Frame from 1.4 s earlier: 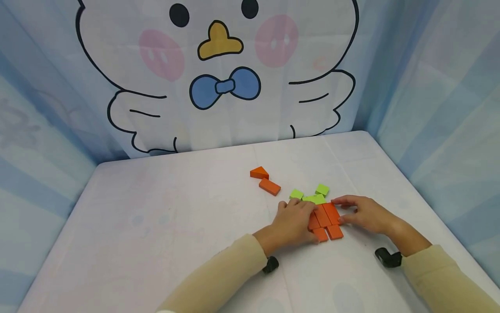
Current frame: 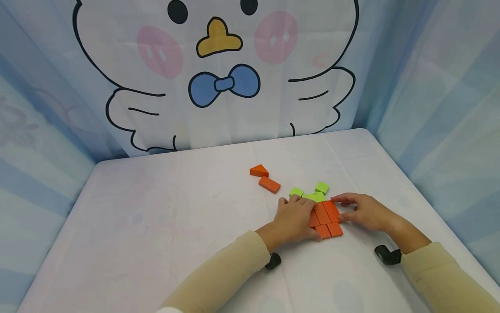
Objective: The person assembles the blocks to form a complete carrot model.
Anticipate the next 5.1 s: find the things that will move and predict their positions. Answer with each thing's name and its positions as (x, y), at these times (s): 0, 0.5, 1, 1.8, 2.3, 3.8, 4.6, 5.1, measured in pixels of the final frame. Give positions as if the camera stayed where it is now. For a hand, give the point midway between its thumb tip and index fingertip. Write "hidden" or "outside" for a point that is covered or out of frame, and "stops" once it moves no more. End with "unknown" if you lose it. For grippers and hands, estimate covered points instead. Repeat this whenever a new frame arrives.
orange rectangular block: (270, 184) (270, 184) (271, 184) (270, 187) (272, 191) (311, 220) (341, 243) (338, 243)
left hand: (320, 220) (320, 218) (282, 198) (270, 188) (271, 189) (307, 217) (336, 240) (334, 240)

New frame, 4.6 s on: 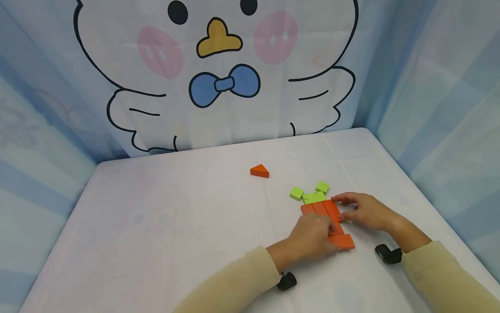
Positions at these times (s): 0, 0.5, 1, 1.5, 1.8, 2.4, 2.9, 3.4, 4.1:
orange triangular block: (260, 171) (260, 171) (260, 171) (260, 171) (260, 171) (260, 171) (260, 171) (261, 171) (265, 184)
left hand: (336, 239) (335, 239) (333, 237) (333, 237) (333, 237) (335, 234) (282, 177) (263, 171) (267, 179)

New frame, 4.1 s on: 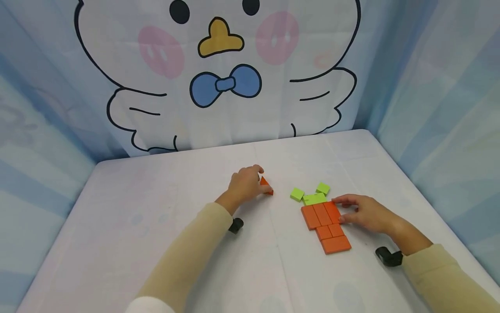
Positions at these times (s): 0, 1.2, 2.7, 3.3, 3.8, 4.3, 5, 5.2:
orange triangular block: (266, 185) (270, 189) (346, 254) stops
left hand: (267, 180) (276, 188) (350, 256) (347, 254) (343, 252) (342, 252) (338, 252) (343, 252)

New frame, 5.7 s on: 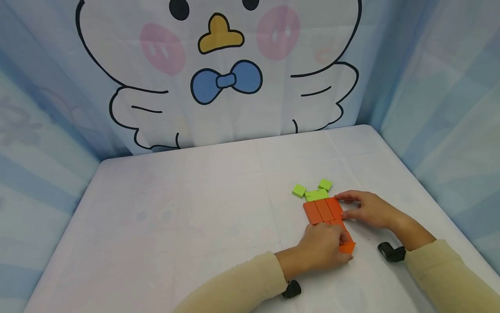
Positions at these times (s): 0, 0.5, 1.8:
left hand: (349, 248) (347, 249) (326, 241)

